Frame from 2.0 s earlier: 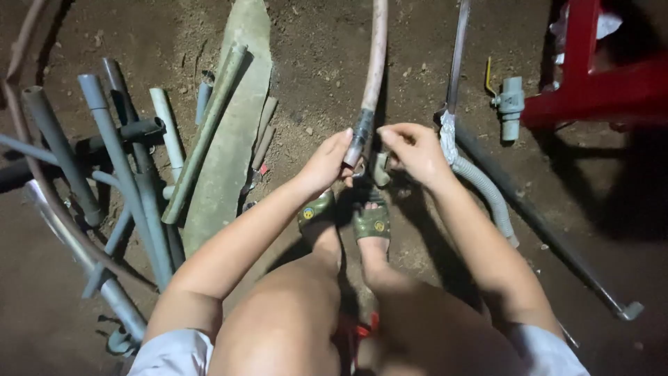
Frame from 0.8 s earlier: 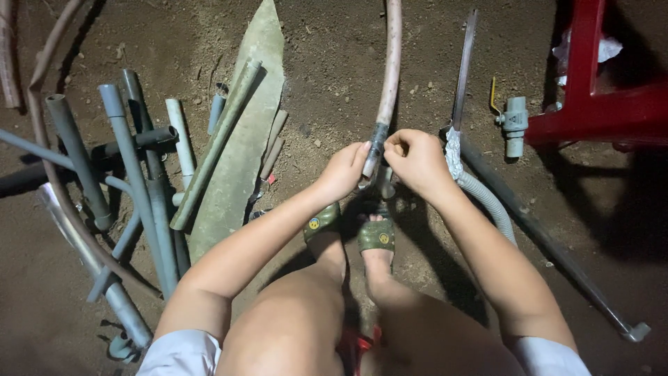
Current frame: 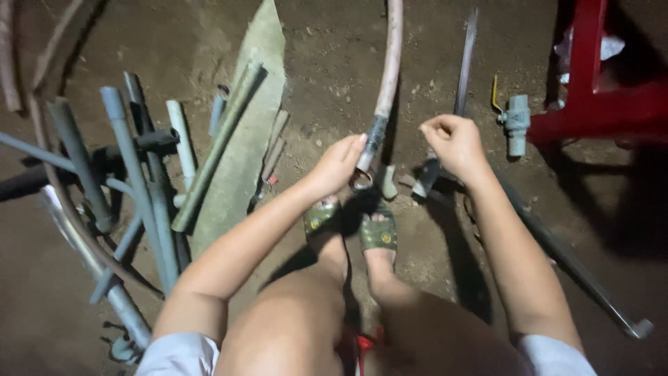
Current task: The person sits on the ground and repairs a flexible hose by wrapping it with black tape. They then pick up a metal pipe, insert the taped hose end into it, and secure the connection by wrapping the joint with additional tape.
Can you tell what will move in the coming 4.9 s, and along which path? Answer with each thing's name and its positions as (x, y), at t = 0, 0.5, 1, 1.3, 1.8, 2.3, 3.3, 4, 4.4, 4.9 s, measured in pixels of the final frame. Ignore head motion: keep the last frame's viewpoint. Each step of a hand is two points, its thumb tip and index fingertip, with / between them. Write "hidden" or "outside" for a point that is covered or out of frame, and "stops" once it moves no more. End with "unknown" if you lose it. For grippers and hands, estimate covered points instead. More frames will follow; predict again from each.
long pinkish-brown hose with black-taped end: (390, 78) (392, 82) (396, 83) (395, 84) (396, 87) (393, 84) (401, 84) (404, 95) stops
left hand: (363, 139)/(369, 149) (369, 141)/(378, 153) (373, 138)/(386, 157) (371, 134)/(384, 155) (369, 139)/(380, 160) (364, 139)/(376, 154) (371, 170)/(380, 168) (380, 201)/(390, 182) (387, 205)/(402, 166) (392, 197)/(403, 156)
right hand: (427, 136)/(425, 135) (386, 139)/(389, 138) (391, 138)/(386, 143) (391, 139)/(387, 143) (393, 144)/(393, 145) (388, 143)/(387, 145) (398, 155)/(406, 141) (399, 161)/(397, 158) (402, 160)/(407, 157) (406, 152)/(410, 153)

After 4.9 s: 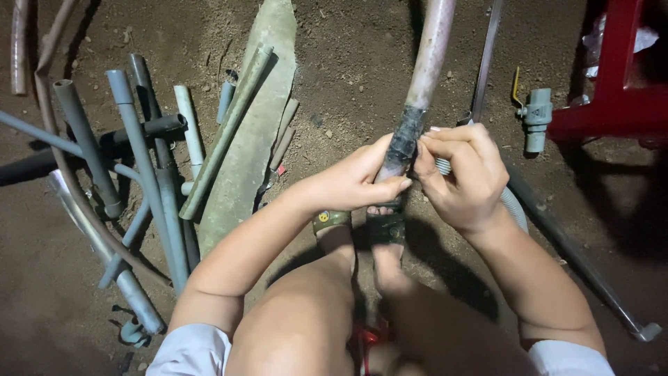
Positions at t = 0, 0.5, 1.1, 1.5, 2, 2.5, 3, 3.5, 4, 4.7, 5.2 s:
long pinkish-brown hose with black-taped end: (424, 81) (431, 71) (412, 80) (408, 89) (406, 87) (415, 61) outside outside outside (160, 123) (164, 101)
left hand: (402, 189)/(416, 147) (409, 191)/(397, 178) (395, 184)/(405, 181) (389, 195)/(399, 192) (393, 196)/(389, 201) (378, 170)/(396, 140) (381, 69)/(397, 12) outside (434, 89)/outside (256, 121)/(258, 101) (247, 151)/(241, 124)
right hand: (421, 142)/(424, 143) (421, 79)/(413, 86) (429, 86)/(411, 103) (428, 95)/(414, 113) (424, 93)/(410, 111) (423, 66)/(407, 87) (433, 56)/outside outside unknown

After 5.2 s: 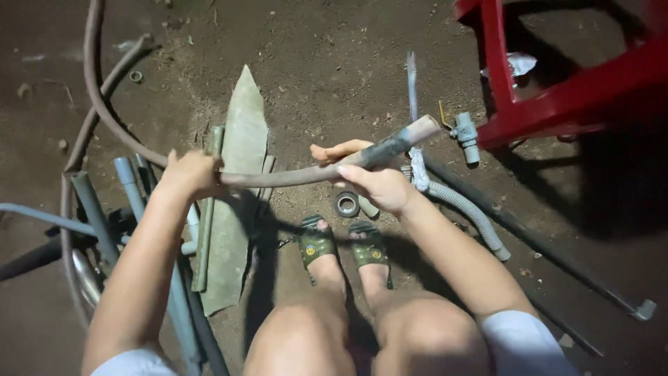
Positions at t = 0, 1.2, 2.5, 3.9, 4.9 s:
long pinkish-brown hose with black-taped end: (151, 157) (179, 175) (190, 190) (191, 182) (191, 183)
left hand: (229, 193)/(222, 171) (389, 179)/(383, 176) (376, 178)/(375, 141) (384, 171)/(382, 137) (384, 165)/(383, 134)
right hand: (334, 165)/(325, 148) (382, 199)/(371, 187) (392, 171)/(390, 155) (405, 166)/(401, 155) (407, 157)/(398, 145)

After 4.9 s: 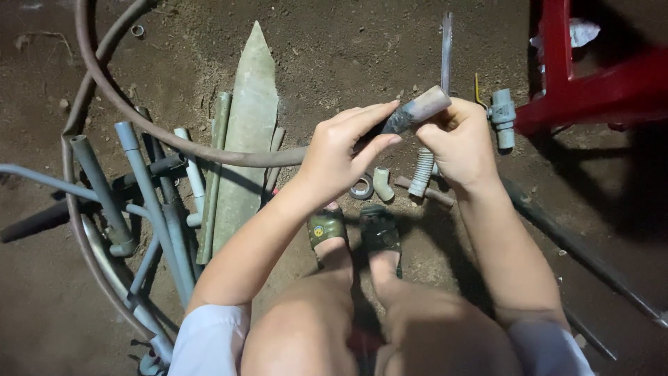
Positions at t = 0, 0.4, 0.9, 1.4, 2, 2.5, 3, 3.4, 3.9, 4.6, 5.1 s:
left hand: (396, 138)/(397, 104) (399, 149)/(398, 100) (396, 136)/(403, 149) (408, 147)/(406, 157) (392, 99)/(399, 119) (369, 133)/(356, 131) (355, 128)/(346, 139) (375, 143)/(374, 97) (399, 161)/(406, 156) (405, 159)/(395, 153) (397, 135)/(384, 136)
right hand: (423, 133)/(413, 119) (424, 107)/(419, 109) (410, 139)/(409, 122) (409, 147)/(403, 135) (419, 138)/(413, 132) (417, 146)/(416, 133) (415, 161)/(419, 144) (419, 161)/(421, 145) (417, 161)/(417, 145) (413, 164)/(412, 148) (411, 138)/(411, 123)

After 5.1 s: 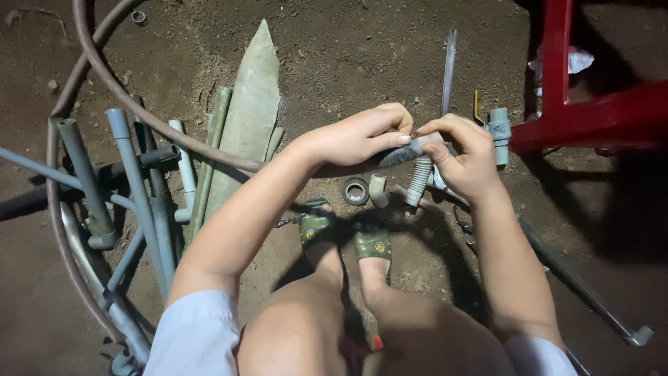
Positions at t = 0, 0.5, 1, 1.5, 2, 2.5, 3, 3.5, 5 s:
long pinkish-brown hose with black-taped end: (196, 146) (199, 137) (204, 138) (207, 134) (209, 135) (218, 141) (213, 144) (211, 170) (213, 219)
long metal blade with wrapped handle: (446, 99) (446, 99) (446, 99) (446, 99) (446, 99) (446, 99) (445, 98) (519, 93) (447, 69)
left hand: (406, 141)/(393, 141) (415, 128)/(429, 119) (407, 131)/(420, 128) (402, 132)/(414, 123) (389, 142)/(387, 119) (357, 127)/(349, 141) (360, 151)/(333, 151) (389, 128)/(362, 136) (400, 131)/(383, 136)
right hand: (420, 145)/(420, 131) (445, 128)/(440, 118) (442, 132)/(436, 122) (442, 126)/(441, 116) (453, 116)/(447, 107) (455, 115)/(449, 107) (433, 165)/(452, 165) (487, 144)/(476, 145) (440, 119)/(442, 109)

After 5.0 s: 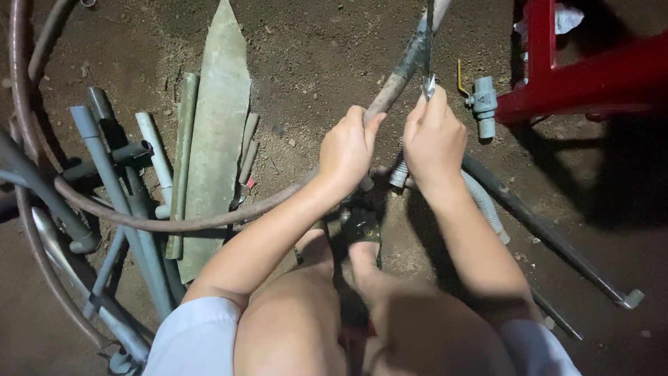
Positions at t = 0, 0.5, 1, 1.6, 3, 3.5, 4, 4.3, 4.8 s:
long metal blade with wrapped handle: (429, 47) (425, 65) (425, 80) (420, 94) (427, 24) (423, 25) (409, 68) (499, 57) (438, 59)
left hand: (383, 116)/(367, 122) (380, 104)/(364, 112) (377, 95)/(360, 104) (362, 55)/(352, 71) (372, 97)/(361, 104) (373, 87)/(362, 102) (353, 68)/(347, 83) (365, 94)/(357, 107) (377, 114)/(366, 127)
right hand: (424, 102)/(426, 90) (422, 132)/(424, 125) (424, 152)/(426, 146) (424, 178)/(427, 166) (425, 70)/(419, 48) (422, 83)/(421, 72) (409, 151)/(412, 137) (460, 128)/(463, 130) (459, 61)/(449, 71)

